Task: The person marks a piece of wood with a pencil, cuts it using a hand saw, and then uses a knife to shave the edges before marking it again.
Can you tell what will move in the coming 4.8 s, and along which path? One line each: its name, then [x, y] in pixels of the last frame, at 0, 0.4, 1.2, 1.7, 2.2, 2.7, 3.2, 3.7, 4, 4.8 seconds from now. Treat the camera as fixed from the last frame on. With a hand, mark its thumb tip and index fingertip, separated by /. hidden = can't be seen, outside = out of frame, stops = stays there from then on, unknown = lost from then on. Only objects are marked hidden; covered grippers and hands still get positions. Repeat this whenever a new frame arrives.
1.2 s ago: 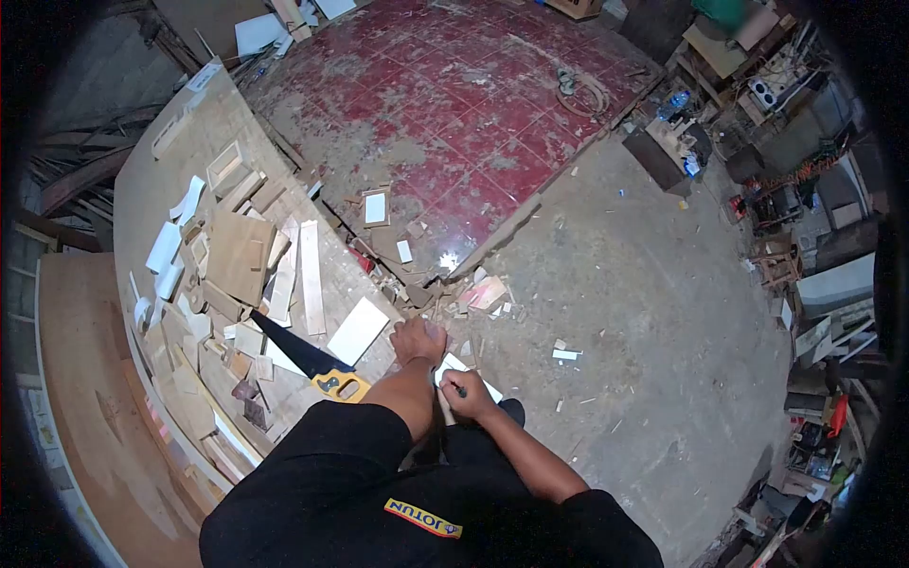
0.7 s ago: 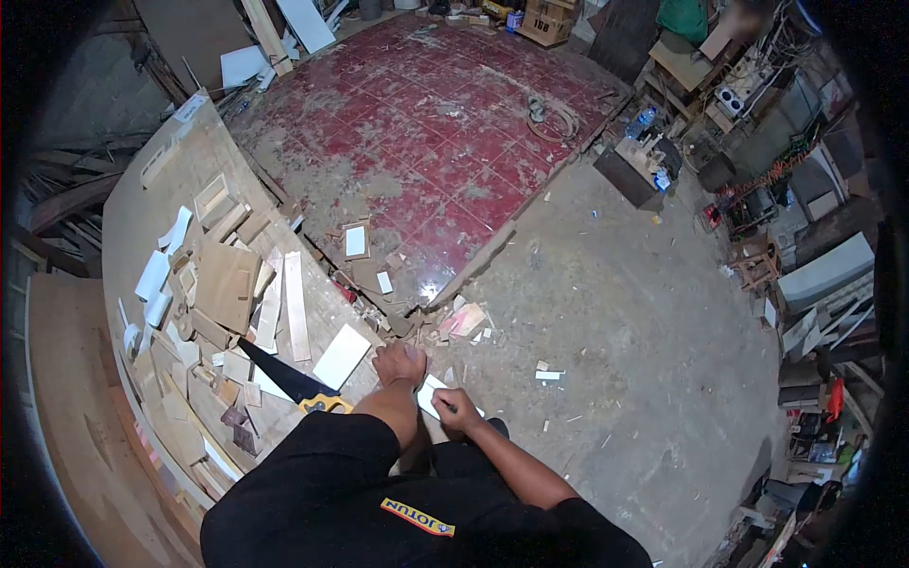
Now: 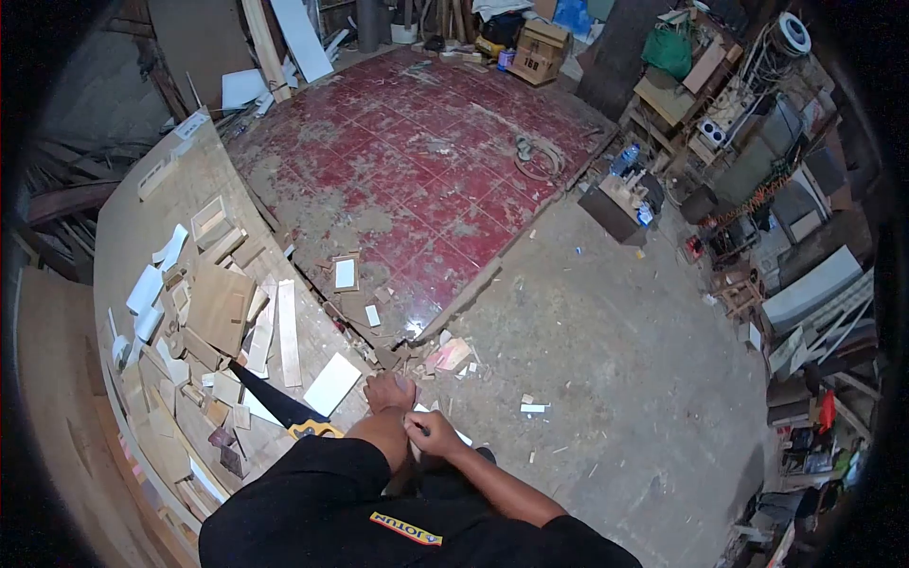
slim dark-handled knife: [422, 427] [421, 428] [433, 430] [430, 432] [431, 434] [427, 432] [415, 431] [419, 427] [421, 436] [439, 439]
right hand: [407, 425]/[415, 429] [410, 423]/[413, 427] [418, 426]/[424, 428] [413, 426]/[419, 429] [414, 428]/[421, 432] [411, 424]/[418, 427] [408, 430]/[415, 431] [407, 423]/[414, 428] [409, 435]/[418, 437] [421, 435]/[432, 439]

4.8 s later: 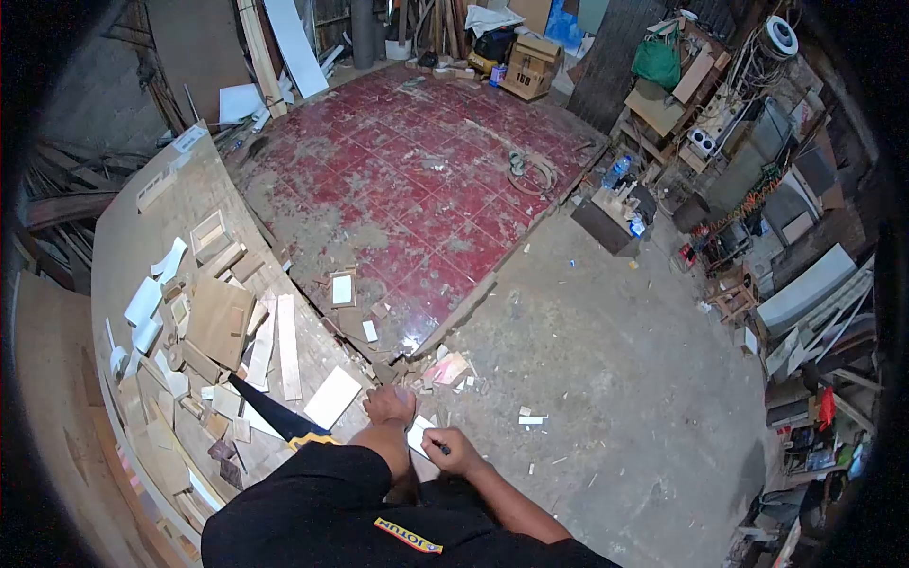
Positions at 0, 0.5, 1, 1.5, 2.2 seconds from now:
slim dark-handled knife: [442, 447] [418, 456] [425, 433] [432, 439] hidden
right hand: [423, 443]/[434, 448] [409, 459]/[416, 456] [430, 433]/[433, 430] [442, 454]/[444, 456] [433, 450]/[432, 443]

